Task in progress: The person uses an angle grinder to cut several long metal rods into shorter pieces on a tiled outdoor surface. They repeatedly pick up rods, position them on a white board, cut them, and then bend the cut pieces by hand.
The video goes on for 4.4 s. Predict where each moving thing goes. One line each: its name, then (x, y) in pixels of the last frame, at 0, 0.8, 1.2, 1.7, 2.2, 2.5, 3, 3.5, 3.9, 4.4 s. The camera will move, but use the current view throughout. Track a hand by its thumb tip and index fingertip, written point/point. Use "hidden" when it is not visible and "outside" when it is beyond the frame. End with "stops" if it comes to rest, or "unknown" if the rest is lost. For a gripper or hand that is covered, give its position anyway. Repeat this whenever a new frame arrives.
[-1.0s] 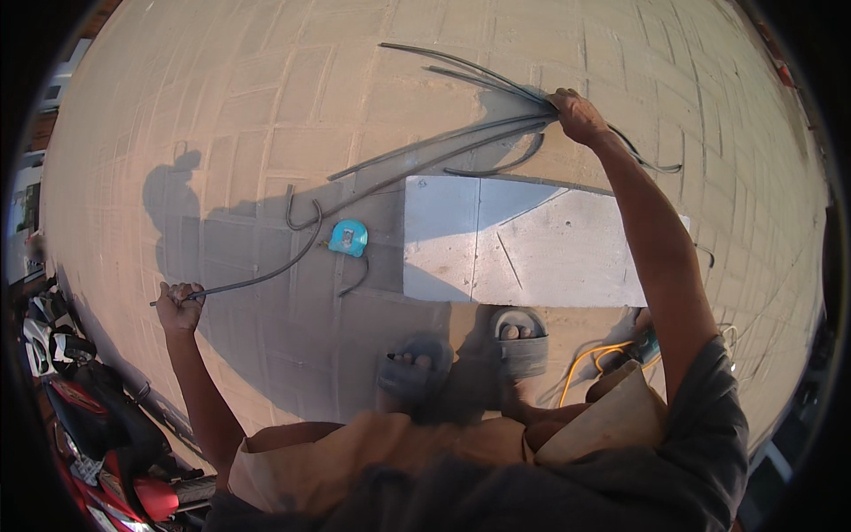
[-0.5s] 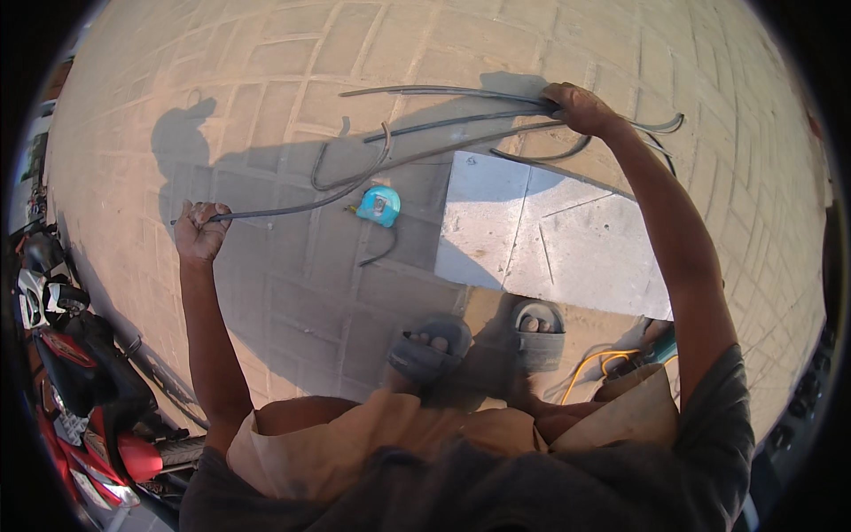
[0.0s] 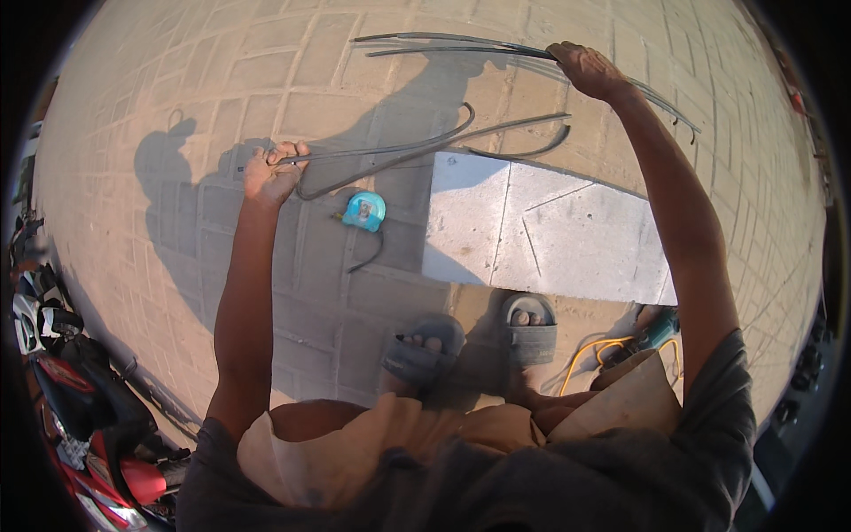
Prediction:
bundle of bent metal rods: (545, 55) (565, 52) (565, 56) (410, 48) (533, 96) (563, 149) (155, 240) (101, 272) (174, 197) (233, 203)
J-shaped metal rod: (379, 150) (425, 107) stops
blue tape measure: (364, 211) (364, 211) (364, 211) (364, 211) (364, 211) (364, 211) (364, 211) (340, 225) (275, 102) (188, 103)
left hand: (257, 153)/(270, 155) (387, 251)/(373, 200) (365, 208)/(369, 193) (270, 56)/(350, 3) unknown
right hand: (560, 56)/(553, 49) (578, 62)/(568, 46) (569, 64)/(561, 46) (432, 82)/(452, 73) (458, 74)/(484, 86) (508, 154)/(506, 142) (481, 97)/(477, 43) (352, 243)/(329, 231) (267, 151)/(291, 76) (184, 133)/(180, 73)

